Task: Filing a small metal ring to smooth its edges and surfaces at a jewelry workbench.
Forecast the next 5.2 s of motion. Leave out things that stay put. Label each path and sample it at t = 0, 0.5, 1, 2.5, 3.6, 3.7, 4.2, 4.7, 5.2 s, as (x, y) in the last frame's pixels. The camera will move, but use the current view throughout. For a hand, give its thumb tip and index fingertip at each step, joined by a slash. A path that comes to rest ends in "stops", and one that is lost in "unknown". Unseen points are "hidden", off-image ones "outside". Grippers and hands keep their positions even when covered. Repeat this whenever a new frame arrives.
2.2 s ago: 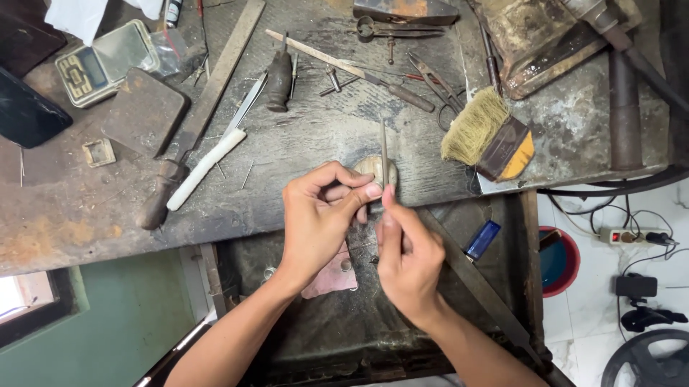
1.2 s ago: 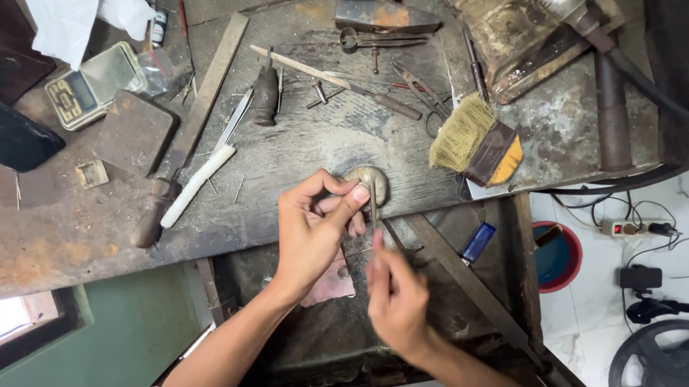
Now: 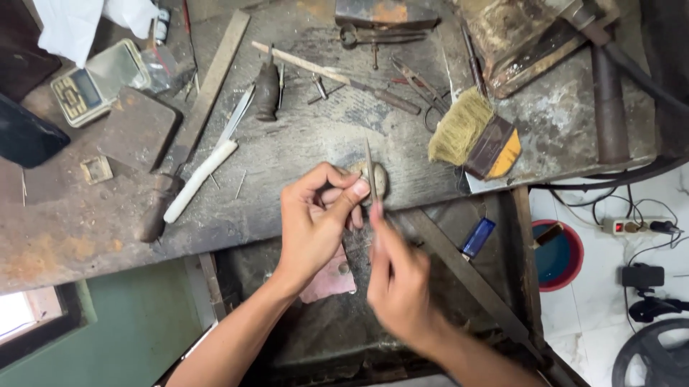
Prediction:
small silver ring: (364, 180) (365, 183) (365, 182) (364, 182) (326, 212) (329, 211) (349, 207) (363, 181) (344, 204)
red-handled needle file: (374, 193) (374, 231) (373, 234) (363, 169) (396, 154) stops
slim flat file with dark handle: (337, 77) (337, 77) (337, 77) (337, 77) (335, 78) (349, 81) (412, 236) (421, 229) (380, 242)
left hand: (367, 184)/(351, 203) (366, 185)/(352, 202) (366, 185)/(353, 197) (363, 187)/(359, 190) (329, 211)/(326, 201) (329, 209)/(320, 190) (356, 211)/(345, 200) (367, 193)/(362, 187) (343, 210)/(342, 213)
right hand: (376, 246)/(370, 217) (377, 264)/(373, 236) (373, 266)/(373, 239) (394, 220)/(378, 194) (376, 99)/(359, 78) (390, 109)/(376, 83) (418, 257)/(418, 242) (422, 266)/(427, 245) (392, 285)/(389, 254)

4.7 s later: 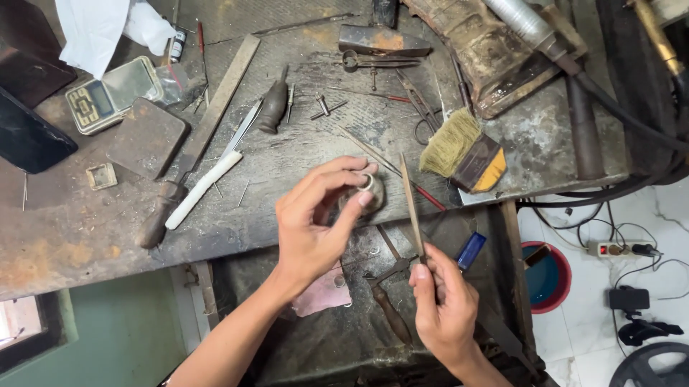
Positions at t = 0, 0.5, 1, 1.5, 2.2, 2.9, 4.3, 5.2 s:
small silver ring: (365, 181) (345, 205) (345, 199) stops
slim flat file with dark handle: (417, 234) (378, 247) (371, 253) (359, 227) (355, 219) (352, 260) (352, 228) (354, 205)
left hand: (369, 193)/(363, 187) (344, 211)/(343, 214) (344, 206)/(336, 199) (341, 201)/(346, 202) (342, 202)/(347, 203) (341, 202)/(346, 202) stops
right hand: (418, 271)/(422, 251) (389, 290)/(386, 259) (380, 293)/(378, 261) (361, 273)/(350, 249) (354, 272)/(350, 242) (348, 294)/(343, 267) (346, 277)/(345, 248) (352, 262)/(346, 235)

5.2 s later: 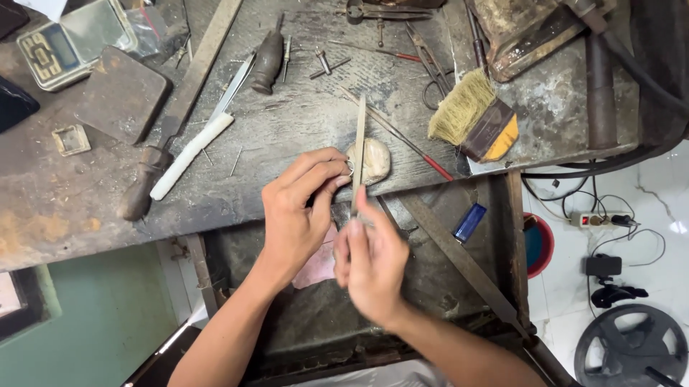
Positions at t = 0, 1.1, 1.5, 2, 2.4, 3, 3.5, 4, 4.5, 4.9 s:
slim flat file with dark handle: (357, 177) (355, 206) (357, 191) (354, 219) (355, 203) (350, 229) (353, 207) (357, 178) (358, 167) (358, 177)
right hand: (355, 237)/(349, 209) (350, 251)/(349, 219) (351, 245)/(353, 209) (348, 258)/(352, 222) (346, 249)/(352, 213) (345, 267)/(350, 230) (343, 255)/(349, 220) (345, 240)/(351, 202) (345, 231)/(354, 194) (347, 233)/(349, 198)

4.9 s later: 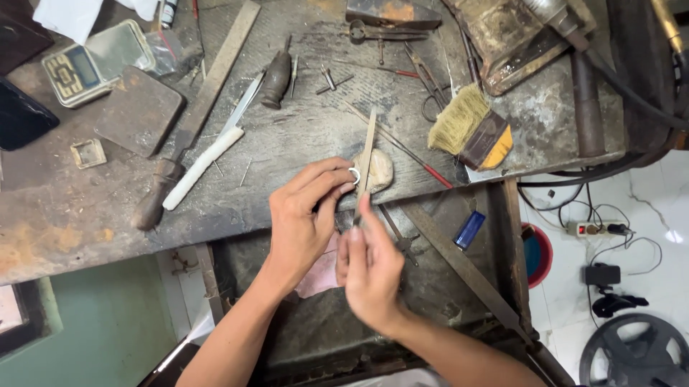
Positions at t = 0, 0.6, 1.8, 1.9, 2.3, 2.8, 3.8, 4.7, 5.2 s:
slim flat file with dark handle: (363, 185) (361, 225) (363, 215) (361, 237) (360, 240) (364, 219) (365, 180) (362, 176) (382, 215)
right hand: (353, 239)/(355, 205) (357, 265)/(361, 229) (361, 259)/(363, 222) (359, 274)/(361, 239) (358, 274)/(360, 238) (364, 265)/(367, 229) (370, 246)/(366, 209) (377, 231)/(371, 195) (392, 259)/(390, 222)

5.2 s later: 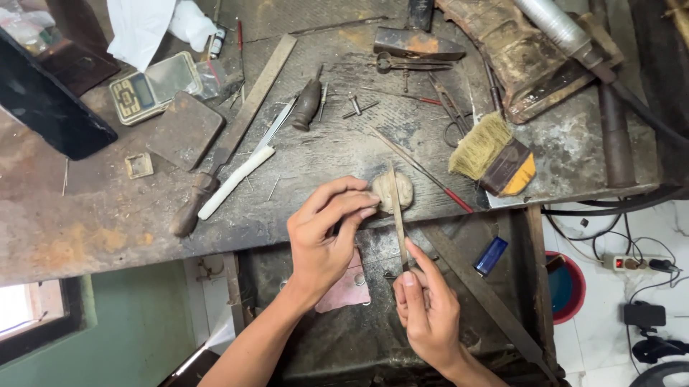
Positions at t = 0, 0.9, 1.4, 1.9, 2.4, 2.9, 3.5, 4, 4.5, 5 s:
slim flat file with dark handle: (401, 234) (385, 219) (381, 196) (381, 217) (372, 256) (375, 243) (386, 188) (378, 225) (371, 259) (372, 250)
right hand: (408, 279)/(408, 242) (387, 269)/(386, 237) (380, 256)/(378, 225) (373, 266)/(377, 231) (366, 288)/(369, 255) (368, 284)/(373, 247) (374, 253)/(381, 217) (368, 269)/(374, 233) (363, 290)/(371, 255) (364, 284)/(372, 249)

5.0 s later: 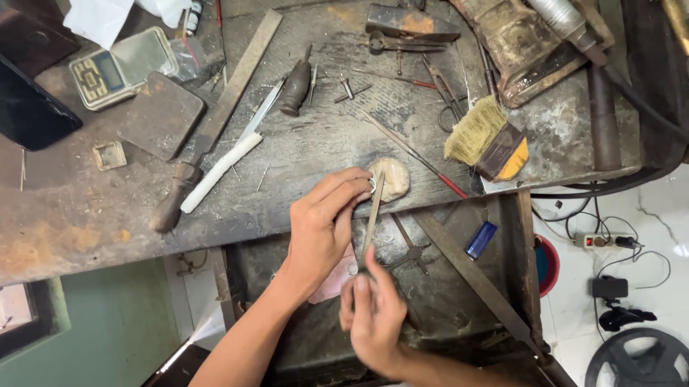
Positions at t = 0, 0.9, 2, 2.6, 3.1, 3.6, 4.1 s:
slim flat file with dark handle: (368, 239) (371, 220) (371, 217) (370, 222) (378, 193) (383, 175) (382, 179)
right hand: (360, 274)/(368, 238) (360, 264)/(369, 228) (357, 267)/(366, 231) (357, 268)/(367, 233) (365, 254)/(370, 219) (364, 243)/(374, 206) (364, 246)/(374, 207)

